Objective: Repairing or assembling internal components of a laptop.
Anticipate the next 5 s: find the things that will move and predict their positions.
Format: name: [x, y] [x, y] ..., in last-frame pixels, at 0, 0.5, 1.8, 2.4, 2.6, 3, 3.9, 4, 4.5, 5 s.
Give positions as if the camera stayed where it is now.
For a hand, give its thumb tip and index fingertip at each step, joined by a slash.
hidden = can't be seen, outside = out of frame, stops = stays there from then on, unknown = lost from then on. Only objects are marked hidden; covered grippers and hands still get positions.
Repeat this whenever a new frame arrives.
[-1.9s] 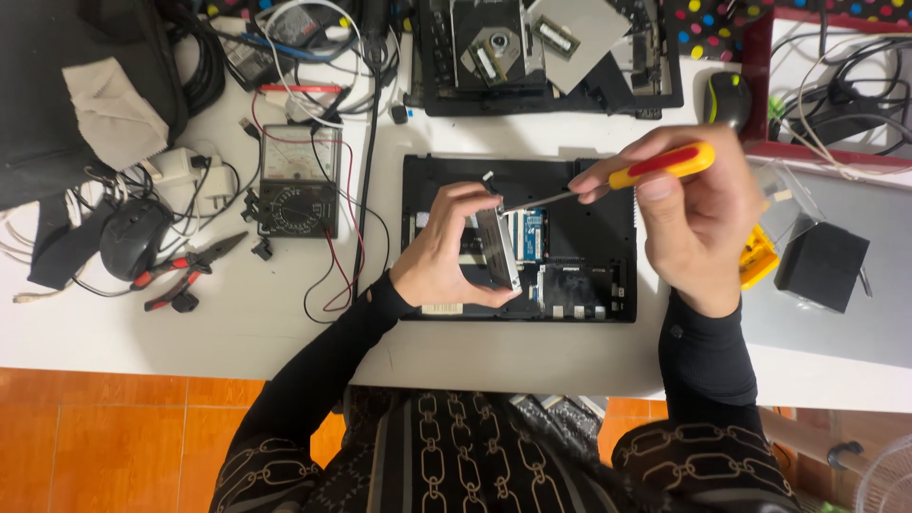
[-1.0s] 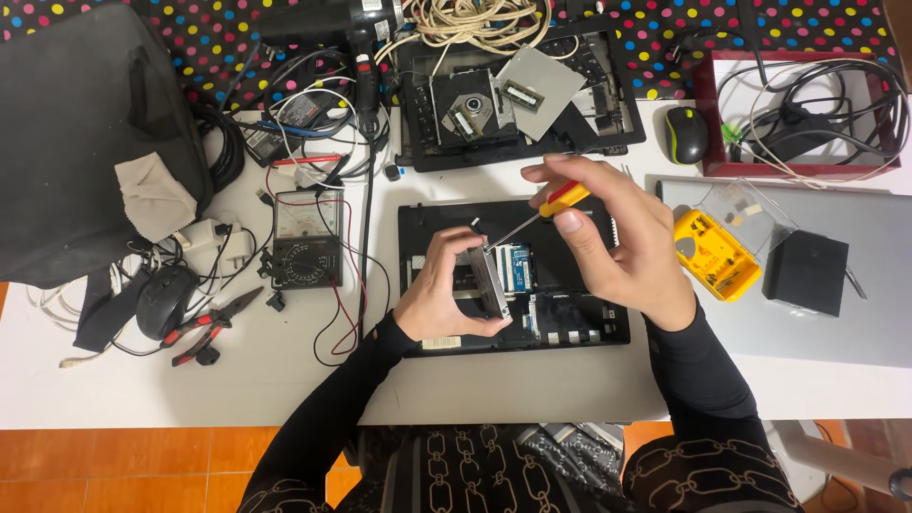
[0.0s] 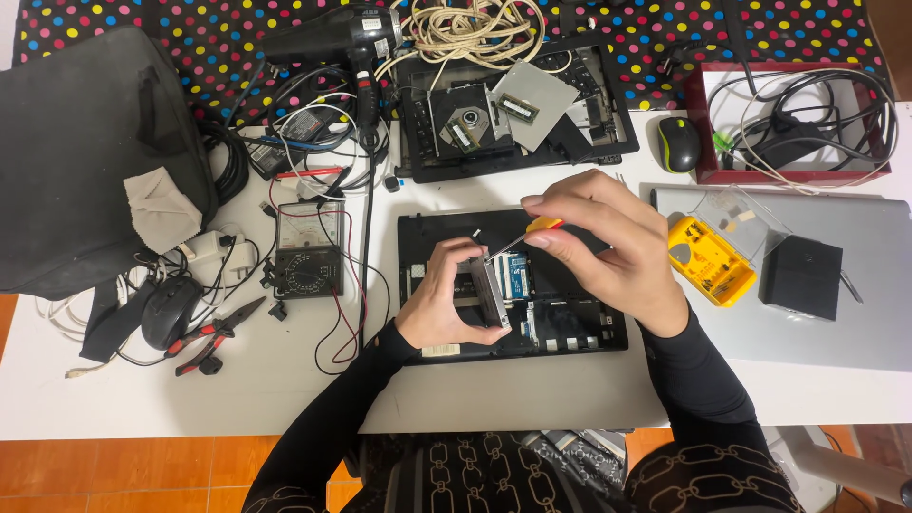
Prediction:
yellow and red screwdriver: [530, 232] [526, 235] [526, 234] [519, 226] [511, 224] [503, 231] [497, 226] [501, 227] [500, 226] [502, 215]
laptop hard drive in metal caddy: [489, 292] [489, 292] [484, 288] [477, 285] [474, 281] [475, 274] [474, 266] stops
left hand: [500, 332]/[477, 248] [500, 332]/[477, 249] [500, 326]/[476, 245] [490, 322]/[466, 243] [488, 321]/[466, 240] [489, 314]/[461, 236] [488, 306]/[459, 228] [488, 305]/[458, 227] [488, 305]/[458, 226] [487, 301]/[451, 221]
right hand: [534, 236]/[536, 204] [529, 240]/[532, 211] [527, 235]/[534, 198] [521, 238]/[520, 198] [523, 226]/[507, 184] [512, 242]/[490, 192] [506, 232]/[488, 200] [507, 234]/[487, 185] [505, 236]/[490, 194] [502, 231]/[501, 195]

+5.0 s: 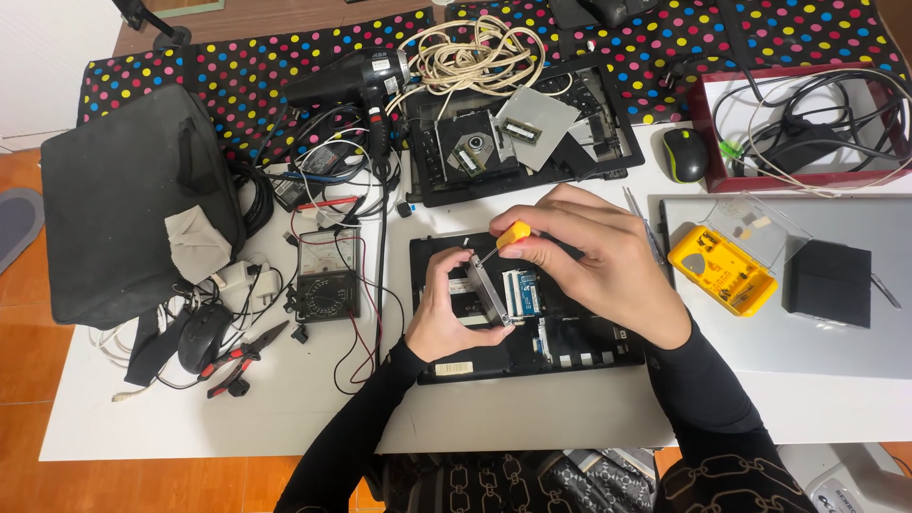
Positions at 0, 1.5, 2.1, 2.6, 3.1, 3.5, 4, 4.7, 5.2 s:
yellow and red screwdriver: [504, 241] [499, 237] [605, 252] [528, 301] [546, 284] [534, 299] [530, 307] [543, 300] [540, 300]
laptop hard drive in metal caddy: [487, 292] [470, 282] [464, 290] [481, 288] [496, 270] [484, 280] [479, 286] [486, 290] [489, 290]
left hand: [506, 329]/[465, 252] [495, 310]/[442, 259] [439, 289]/[446, 242] [451, 259]/[490, 258] [514, 334]/[444, 243] [507, 322]/[456, 263] [512, 329]/[455, 261] [513, 334]/[461, 255] [510, 329]/[462, 251]
right hand: [506, 256]/[502, 221] [504, 244]/[506, 218] [573, 263]/[589, 233] [496, 339]/[491, 271] [510, 311]/[508, 255] [494, 328]/[496, 271] [492, 332]/[493, 278] [495, 330]/[496, 288] [495, 323]/[499, 286]

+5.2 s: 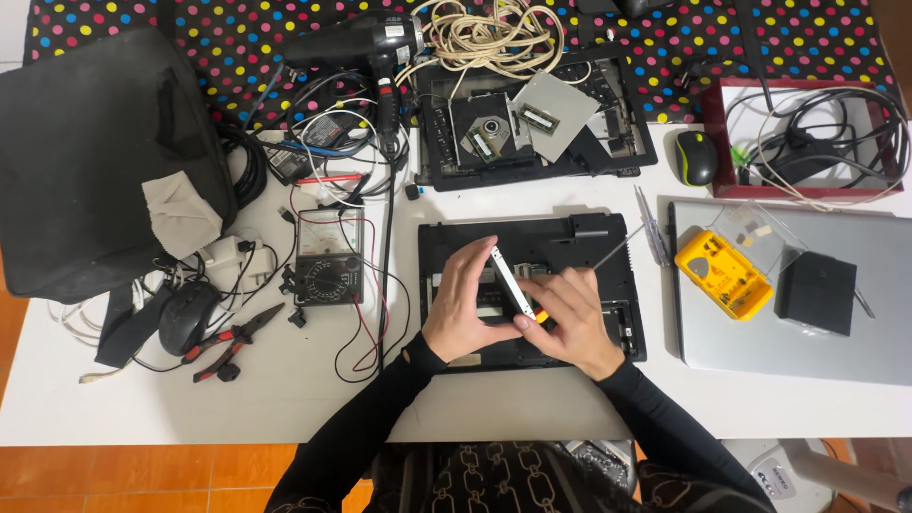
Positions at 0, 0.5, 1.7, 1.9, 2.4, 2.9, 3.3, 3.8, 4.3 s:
yellow and red screwdriver: [563, 296] [575, 295] [589, 294] [617, 282] [679, 258] [640, 261] [651, 264] outside [877, 356]
laptop hard drive in metal caddy: [510, 282] [518, 285] [500, 276] [501, 275] [499, 273] [498, 268] [500, 267] [504, 263] [507, 258]
left hand: [526, 321]/[489, 242] [535, 321]/[501, 243] [523, 311]/[471, 237] [523, 314]/[475, 235] [524, 311]/[474, 231] [524, 304]/[467, 226] [524, 303]/[472, 224] [529, 298]/[482, 219] [531, 294]/[485, 214]
right hand: [514, 317]/[521, 279] [518, 316]/[526, 277] [573, 301]/[556, 273] [595, 272]/[602, 256] [678, 260]/[706, 276] [638, 263]/[645, 255] [639, 263]/[651, 262] outside [890, 355]/[893, 355]

